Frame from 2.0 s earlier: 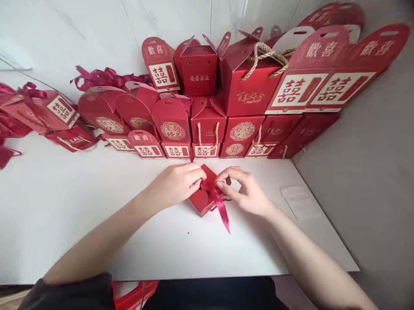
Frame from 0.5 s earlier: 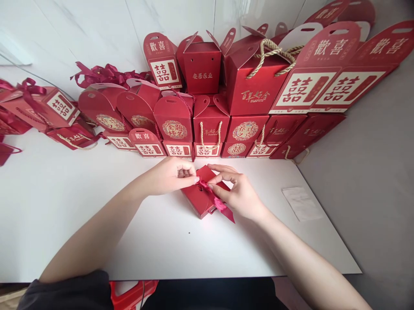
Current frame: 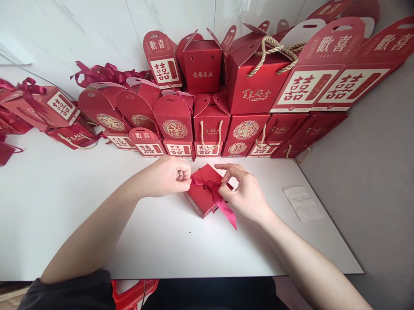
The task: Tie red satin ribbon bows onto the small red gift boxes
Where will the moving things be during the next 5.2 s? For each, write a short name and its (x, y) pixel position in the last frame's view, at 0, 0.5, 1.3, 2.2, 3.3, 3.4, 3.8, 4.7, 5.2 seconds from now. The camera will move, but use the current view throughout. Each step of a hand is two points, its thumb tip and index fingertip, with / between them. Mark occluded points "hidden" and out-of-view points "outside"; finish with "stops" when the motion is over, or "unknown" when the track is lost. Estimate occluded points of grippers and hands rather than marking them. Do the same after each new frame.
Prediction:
small red gift box with cord handles: (205, 191) (205, 192) (209, 193) (206, 193) (206, 192) (205, 193) (203, 196) (206, 194) (205, 200)
red satin ribbon: (210, 186) (207, 186) (208, 188) (205, 189) (205, 188) (204, 189) (203, 187) (207, 190) (205, 196)
left hand: (186, 183)/(179, 186) (191, 168)/(176, 183) (193, 196)/(199, 203) (179, 180)/(189, 188) (190, 179)/(195, 181) (191, 176)/(194, 180) (197, 177)/(189, 185) (205, 193)/(184, 188) (203, 201)/(182, 190)
right hand: (225, 187)/(224, 189) (224, 171)/(220, 178) (221, 173)/(220, 180) (215, 189)/(220, 190) (213, 191)/(222, 192) (213, 190)/(222, 192) (218, 181)/(223, 190) (214, 185)/(215, 187) (208, 186)/(214, 192)

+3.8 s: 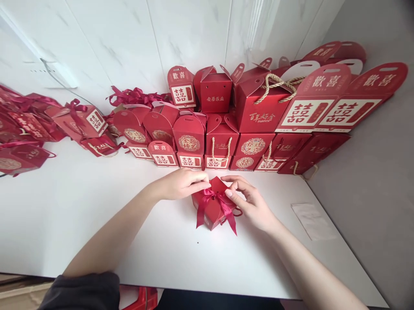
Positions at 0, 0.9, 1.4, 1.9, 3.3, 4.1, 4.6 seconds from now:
small red gift box with cord handles: (214, 205) (217, 203) (215, 208) (217, 204) (213, 194) (214, 195) (216, 196)
left hand: (210, 186)/(201, 193) (216, 202)/(196, 196) (214, 209)/(195, 198) (214, 209)/(192, 195) (204, 183)/(192, 195) (204, 181)/(191, 193) (211, 195)/(193, 193)
right hand: (228, 191)/(232, 200) (224, 194)/(225, 196) (219, 195)/(224, 201) (227, 187)/(231, 198) (228, 189)/(228, 188) (228, 187)/(235, 204) (251, 196)/(241, 194)

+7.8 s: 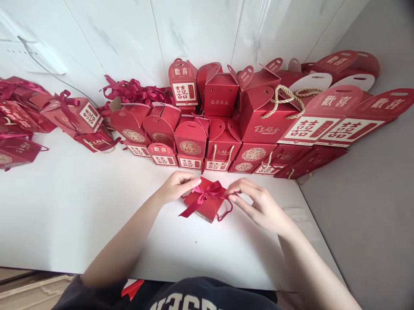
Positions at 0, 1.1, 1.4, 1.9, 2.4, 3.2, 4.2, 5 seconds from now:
left hand: (203, 182)/(190, 191) (203, 206)/(193, 196) (202, 203)/(192, 196) (197, 190)/(189, 196) (199, 188)/(186, 194) (202, 188)/(185, 194) (194, 191)/(185, 204) (191, 191)/(186, 194)
right hand: (233, 197)/(228, 199) (216, 192)/(223, 198) (217, 185)/(219, 193) (216, 195)/(211, 190) (213, 191)/(211, 194) (221, 197)/(237, 207) (216, 193)/(225, 201) (215, 180)/(222, 189)

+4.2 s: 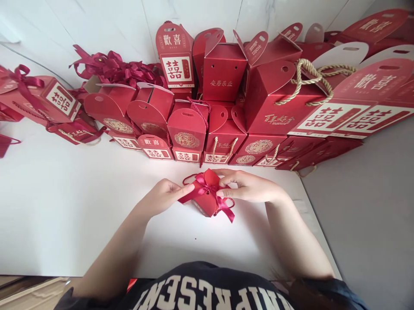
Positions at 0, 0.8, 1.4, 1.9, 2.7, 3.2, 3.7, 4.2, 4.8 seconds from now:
red satin ribbon: (207, 189) (206, 190) (207, 190) (206, 190) (204, 189) (198, 193) (205, 193) stops
left hand: (192, 190)/(183, 203) (188, 190)/(183, 192) (199, 187)/(194, 187) (196, 183)/(185, 194) (192, 184)/(181, 193) (196, 184)/(183, 194) (200, 190)/(184, 193) (201, 188)/(185, 194) (201, 203)/(186, 196)
right hand: (217, 194)/(226, 201) (216, 178)/(223, 187) (217, 184)/(227, 194) (218, 183)/(229, 193) (224, 178)/(225, 176) (213, 187)/(215, 190) (221, 190)/(233, 201) (234, 198)/(241, 208) (238, 197)/(241, 207)

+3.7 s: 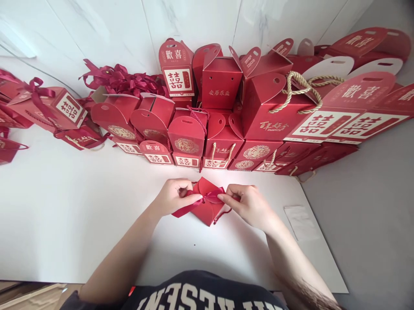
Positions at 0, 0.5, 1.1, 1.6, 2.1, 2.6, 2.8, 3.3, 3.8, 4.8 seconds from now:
small red gift box with cord handles: (207, 201) (208, 203) (207, 206) (203, 207) (209, 195) (209, 192) (209, 192) (209, 192) (211, 193) (212, 199)
red satin ribbon: (204, 198) (206, 199) (205, 200) (203, 201) (209, 187) (209, 187) (209, 187) (209, 186) (211, 189) (211, 192)
left hand: (200, 195)/(184, 198) (200, 193)/(185, 199) (200, 208)/(185, 201) (186, 217)/(173, 225) (194, 187)/(191, 195) (191, 181)/(188, 190) (192, 187)/(185, 199) (191, 176)/(188, 187) (190, 191)/(186, 199) (205, 195)/(205, 182)
right hand: (220, 195)/(232, 206) (233, 203)/(241, 214) (238, 203)/(241, 212) (219, 184)/(216, 180) (218, 194)/(225, 199) (220, 198)/(229, 206) (221, 190)/(232, 199) (222, 190)/(232, 198) (225, 185)/(231, 195) (224, 186)/(230, 191)

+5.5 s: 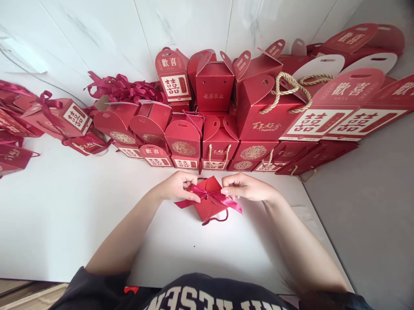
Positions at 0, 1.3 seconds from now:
right hand: (222, 192)/(232, 197) (237, 219)/(238, 216)

